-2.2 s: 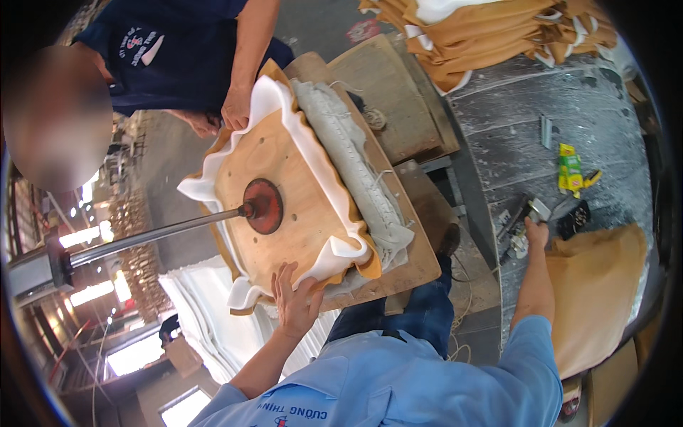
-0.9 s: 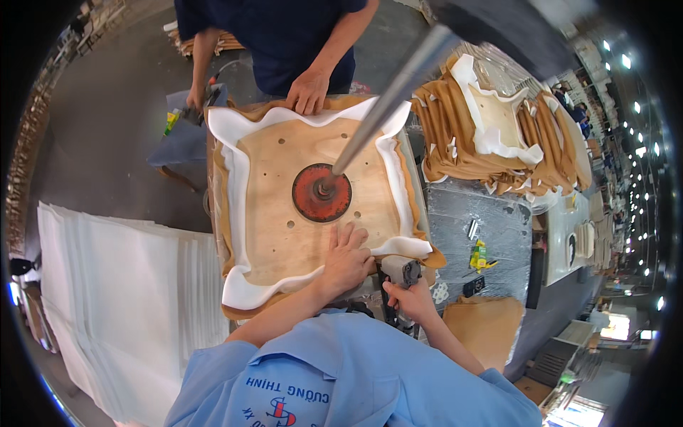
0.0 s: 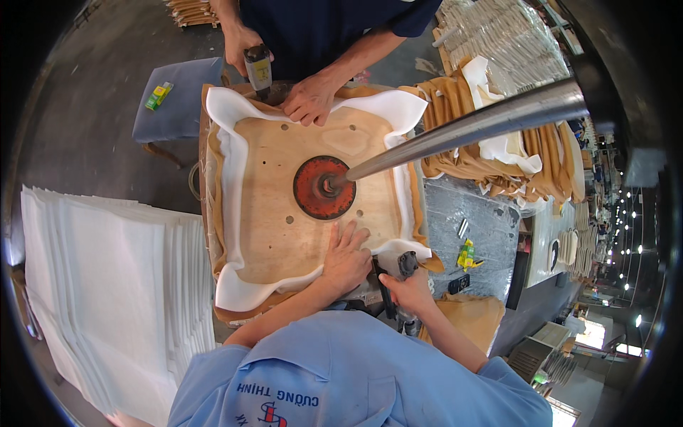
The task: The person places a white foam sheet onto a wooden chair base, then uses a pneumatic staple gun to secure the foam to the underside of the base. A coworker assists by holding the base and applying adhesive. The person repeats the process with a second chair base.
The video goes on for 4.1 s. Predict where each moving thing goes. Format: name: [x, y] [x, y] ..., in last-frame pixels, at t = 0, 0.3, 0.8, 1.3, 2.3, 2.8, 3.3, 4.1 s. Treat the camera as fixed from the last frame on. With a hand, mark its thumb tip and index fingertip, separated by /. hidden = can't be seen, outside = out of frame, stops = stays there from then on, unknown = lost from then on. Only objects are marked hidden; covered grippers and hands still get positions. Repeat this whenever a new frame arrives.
grey pneumatic staple gun: [397, 268] [396, 262] [398, 254] [397, 265] [328, 287] [406, 283] [400, 261] [393, 260]
left hand: [370, 261]/[366, 258] [353, 282]/[347, 270] [305, 302]/[302, 289] [304, 273]/[299, 271] [302, 264]/[301, 261] [368, 267]/[359, 247] [372, 257]/[366, 253] [366, 261]/[362, 256]
right hand: [381, 276]/[387, 280] [379, 273]/[386, 268] [382, 266]/[388, 265] [377, 276]/[385, 276] [311, 297]/[321, 289] [387, 288]/[391, 284] [384, 271]/[390, 271] [377, 269]/[387, 269]

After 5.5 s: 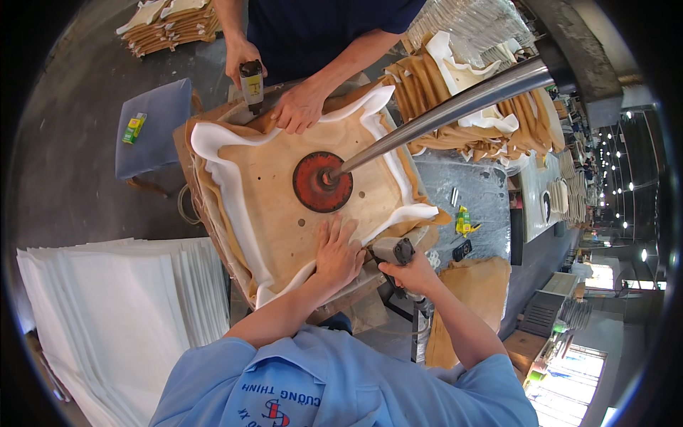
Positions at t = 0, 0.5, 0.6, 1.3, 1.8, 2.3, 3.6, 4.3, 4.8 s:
grey pneumatic staple gun: [393, 252] [396, 250] [397, 254] [381, 257] [379, 259] [373, 263] [365, 265] [364, 286] [343, 292]
left hand: [363, 255]/[357, 249] [356, 266]/[348, 257] [357, 264]/[348, 254] [353, 259]/[351, 251] [349, 261]/[345, 255] [345, 260]/[341, 255] [332, 263]/[332, 235] [303, 267]/[310, 246] [247, 282]/[242, 264]
right hand: [379, 265]/[386, 258] [380, 265]/[387, 262] [382, 268]/[388, 265] [368, 267]/[376, 268] [363, 271]/[372, 267] [359, 273]/[368, 271] [350, 278]/[358, 271] [345, 295]/[352, 282] [325, 299]/[345, 272]

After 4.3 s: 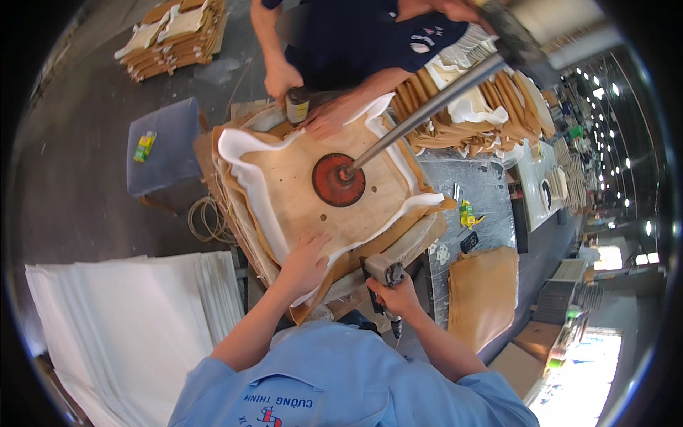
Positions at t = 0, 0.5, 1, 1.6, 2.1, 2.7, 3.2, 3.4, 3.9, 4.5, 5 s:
grey pneumatic staple gun: [383, 272] [365, 279] [359, 279] [361, 275] [363, 277] [362, 278] [365, 278] stops
left hand: [325, 259]/[330, 239] [273, 276]/[269, 259] [273, 278]/[258, 257] [283, 286]/[271, 261] [281, 287]/[275, 265] [277, 288]/[273, 267] [279, 288]/[275, 269] [279, 289]/[276, 268] [279, 289]/[276, 269] [267, 278]/[262, 257] [256, 261]/[264, 239]
right hand: [367, 282]/[372, 271] [349, 288]/[365, 260] [347, 289]/[361, 261] [346, 286]/[362, 259] [347, 284]/[364, 261] stops

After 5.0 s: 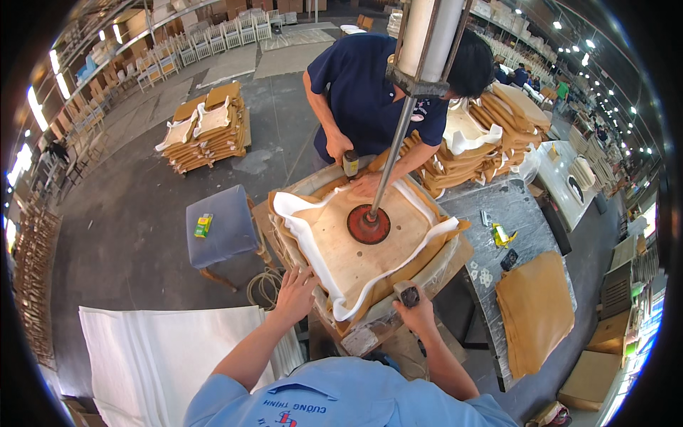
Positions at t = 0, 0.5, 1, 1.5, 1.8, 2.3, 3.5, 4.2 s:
grey pneumatic staple gun: [408, 294] [413, 293] [421, 332] [439, 297] [447, 285] [450, 279] [437, 266] [416, 286]
padded wooden turntable jig: [435, 272] [435, 273] [436, 270] [440, 226] [434, 212] stops
left hand: [312, 296]/[317, 277] [310, 294]/[316, 275] [360, 316]/[356, 296] [410, 293]/[404, 286] [421, 281]/[414, 279] [425, 274]/[420, 275] [389, 303]/[383, 300] [390, 287]/[386, 290]
right hand: [394, 303]/[406, 281] [398, 300]/[410, 281] [409, 344]/[413, 317] [427, 305]/[433, 292] [436, 292]/[441, 278] [439, 288]/[443, 287] [427, 273]/[433, 272] [404, 296]/[407, 297]

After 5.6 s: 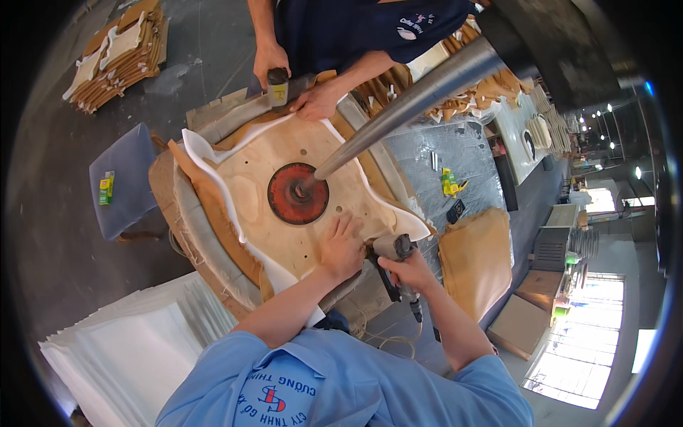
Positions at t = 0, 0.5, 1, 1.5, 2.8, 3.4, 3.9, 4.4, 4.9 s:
grey pneumatic staple gun: [391, 250] [384, 242] [379, 246] [374, 250] [360, 265] [393, 296] [425, 281] [430, 217] [422, 213]
left hand: [364, 248]/[361, 238] [359, 245]/[359, 236] [354, 247]/[352, 237] [348, 250]/[345, 242] [346, 250]/[343, 246] [344, 275]/[342, 269] [339, 317]/[336, 287] [329, 319]/[312, 289] [351, 313]/[325, 288]
right hand: [378, 260]/[381, 260] [373, 254]/[382, 251] [367, 258]/[376, 256] [362, 262]/[372, 263] [345, 278]/[357, 275] [375, 305]/[382, 289] [416, 279]/[420, 278] [427, 213]/[428, 214] [428, 205]/[424, 205]

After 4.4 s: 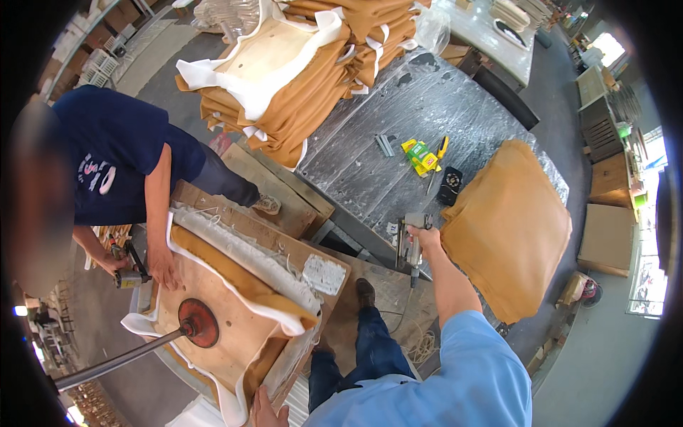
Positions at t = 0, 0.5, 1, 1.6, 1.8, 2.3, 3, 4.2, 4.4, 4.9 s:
left hand: [285, 406]/[263, 384] [304, 400]/[268, 385] [296, 400]/[273, 385] [213, 376]/[194, 376] [214, 375]/[193, 376] [214, 376]/[193, 377] [213, 377]/[192, 378] [255, 394]/[244, 378] [290, 392]/[283, 373] [300, 378]/[292, 358]
right hand: [405, 226]/[409, 225] [413, 205]/[413, 205] [400, 209]/[406, 197] [283, 246]/[284, 232] [276, 243]/[282, 234] [273, 249]/[279, 242] [272, 252]/[278, 244] [287, 258]/[293, 241] [332, 267]/[339, 252] [435, 320]/[435, 317]

